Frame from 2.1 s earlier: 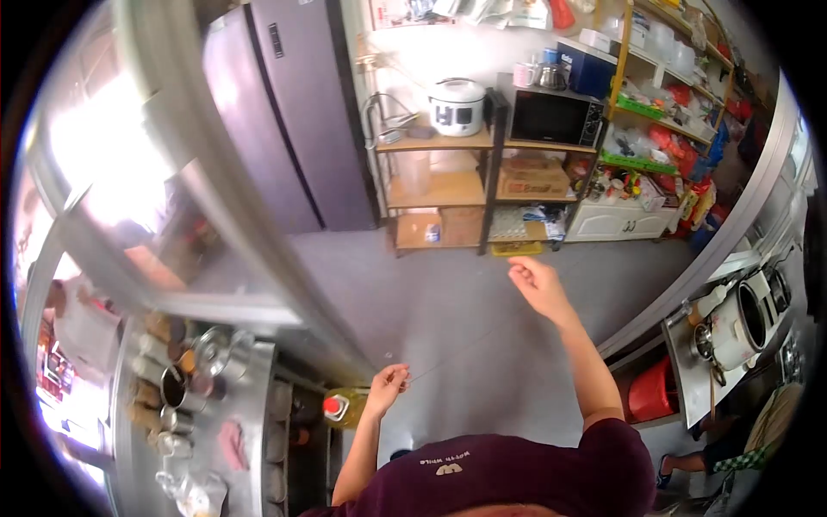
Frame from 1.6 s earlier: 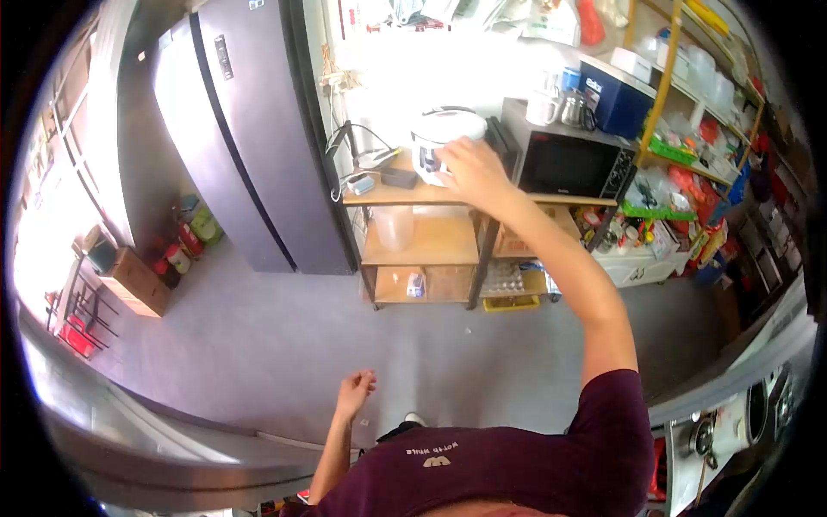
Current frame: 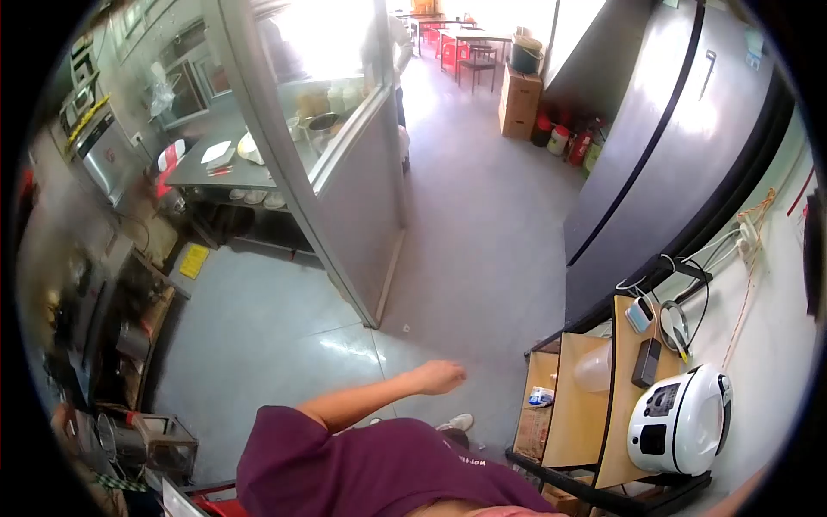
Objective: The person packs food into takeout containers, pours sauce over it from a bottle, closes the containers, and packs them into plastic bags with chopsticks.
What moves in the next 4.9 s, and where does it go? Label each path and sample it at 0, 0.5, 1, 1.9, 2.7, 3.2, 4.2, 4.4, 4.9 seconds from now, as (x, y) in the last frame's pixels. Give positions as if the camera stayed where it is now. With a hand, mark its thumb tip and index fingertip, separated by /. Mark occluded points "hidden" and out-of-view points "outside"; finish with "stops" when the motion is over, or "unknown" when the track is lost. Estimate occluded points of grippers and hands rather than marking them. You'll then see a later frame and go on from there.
white plastic bag with green print: hidden hidden hidden (284, 306) (216, 259) (189, 181) (213, 127) stops

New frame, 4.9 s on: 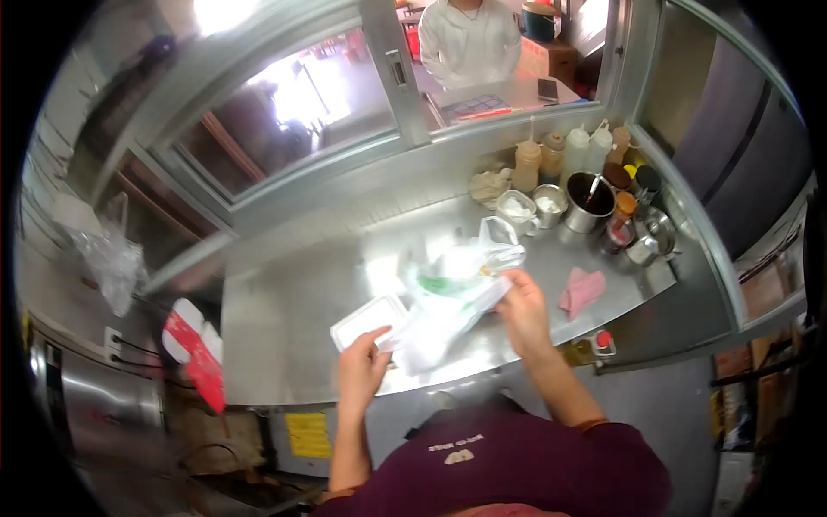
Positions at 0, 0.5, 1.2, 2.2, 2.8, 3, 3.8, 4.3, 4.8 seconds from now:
white plastic bag with green print: (439, 313) (453, 343) (527, 301) (300, 362) (249, 333) (269, 308) (307, 287) (323, 262) (331, 293)
white foam takeout container: (367, 323) (367, 323) (367, 323) (367, 323) (367, 323) (367, 323) (361, 327) (331, 330) hidden
left hand: (386, 354)/(385, 336) (363, 364)/(369, 349) (502, 357)/(460, 310) (250, 388)/(245, 384) (224, 354)/(229, 356) (250, 329)/(251, 328) (287, 318)/(282, 314) (286, 309)/(292, 300) (304, 367)/(313, 364)
right hand: (503, 282)/(496, 278) (533, 293)/(528, 298) (573, 289)/(557, 299) (508, 290)/(502, 275) (372, 297)/(386, 281) (400, 328)/(405, 338) (373, 330)/(383, 317) (342, 306)/(336, 307) unknown

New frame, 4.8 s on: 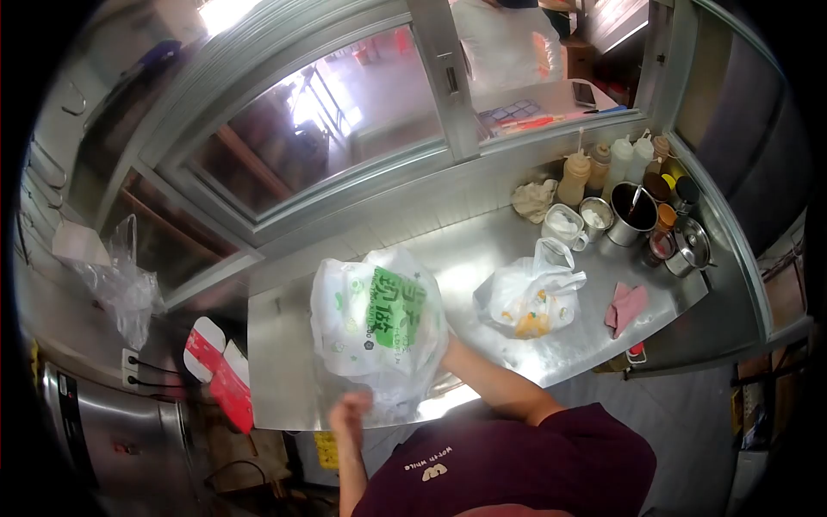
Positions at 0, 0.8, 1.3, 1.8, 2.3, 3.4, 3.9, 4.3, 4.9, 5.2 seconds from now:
white plastic bag with green print: (379, 323) (391, 347) (389, 308) (396, 301) (405, 293) (379, 271) (390, 298) (388, 304) (403, 298) (419, 282)
white foam takeout container: hidden hidden hidden (367, 299) (398, 301) (377, 316) (377, 316) (431, 296) (428, 296) (400, 310)
left hand: (354, 404)/(362, 399) (349, 344)/(354, 337) (403, 341)/(400, 330) (386, 329)/(396, 319) (390, 353)/(386, 348) (306, 289)/(318, 295) (314, 308)/(311, 312) (420, 309)/(415, 292) (420, 317)/(403, 279) (382, 296)/(364, 276)

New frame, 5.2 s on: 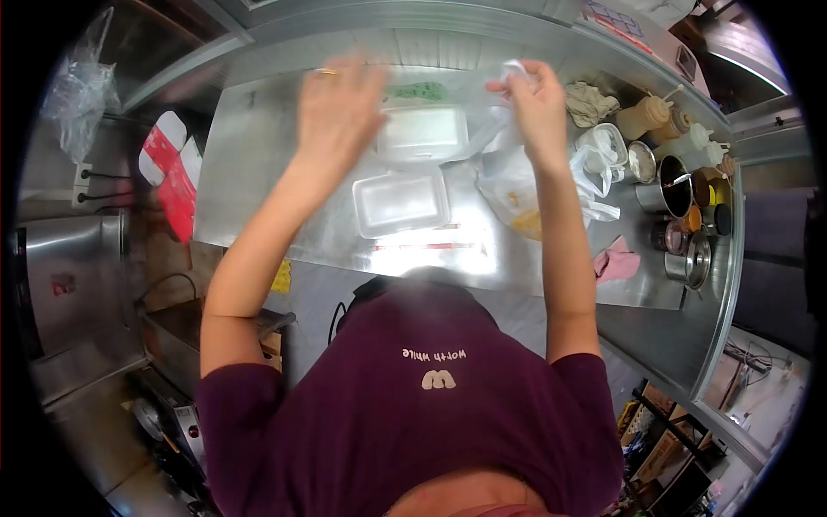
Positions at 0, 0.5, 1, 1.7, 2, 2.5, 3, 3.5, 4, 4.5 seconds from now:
white plastic bag with green print: (433, 116) (420, 113) (426, 107) (413, 160) (364, 123) (385, 129) (437, 125) (411, 120) (419, 122) (406, 122)
white foam takeout container: (401, 202) (401, 202) (399, 201) (402, 89) (413, 128) (404, 132) (410, 120) stops
chopsticks in red and clear wrappers: (420, 242) (420, 242) (420, 242) (420, 242) (420, 242) (420, 242) (420, 242) (420, 242) (427, 240) (391, 119)
left hand: (388, 113)/(375, 80) (300, 70)/(295, 56) (364, 196)/(364, 199) (352, 118)/(340, 104) (347, 133)/(355, 128) (353, 142)/(353, 116) (369, 145)/(371, 129) (339, 146)/(344, 132) (323, 138)/(329, 125) (331, 144)/(342, 143)
right hand: (508, 75)/(509, 67) (530, 73)/(547, 55) (428, 197)/(438, 195) (502, 80)/(497, 69) (461, 109)/(478, 101) (430, 109)/(442, 114) (488, 132)/(514, 111) (442, 146)/(437, 134) (425, 243)/(425, 237) (438, 128)/(434, 125)

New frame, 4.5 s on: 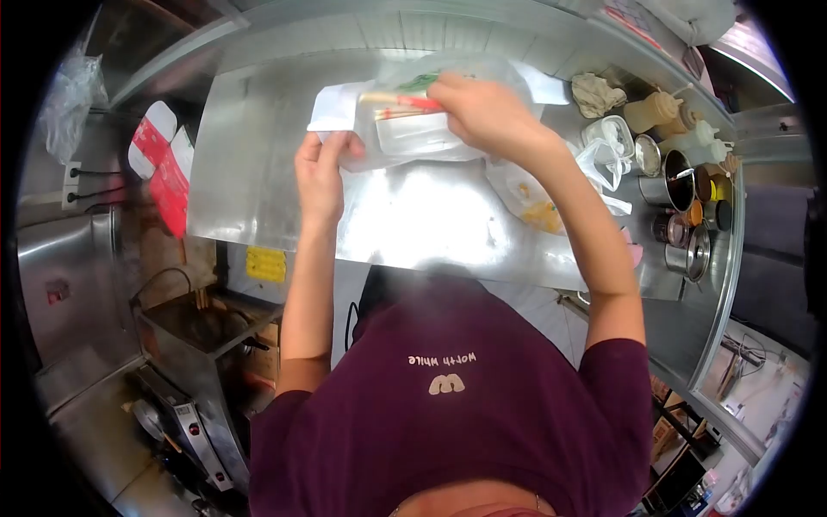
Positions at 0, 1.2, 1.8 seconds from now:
left hand: (341, 133)/(353, 131) (329, 50)/(330, 40) (410, 45)/(413, 28)
right hand: (458, 117)/(453, 114) (485, 73)/(494, 43) (389, 58)/(393, 46)

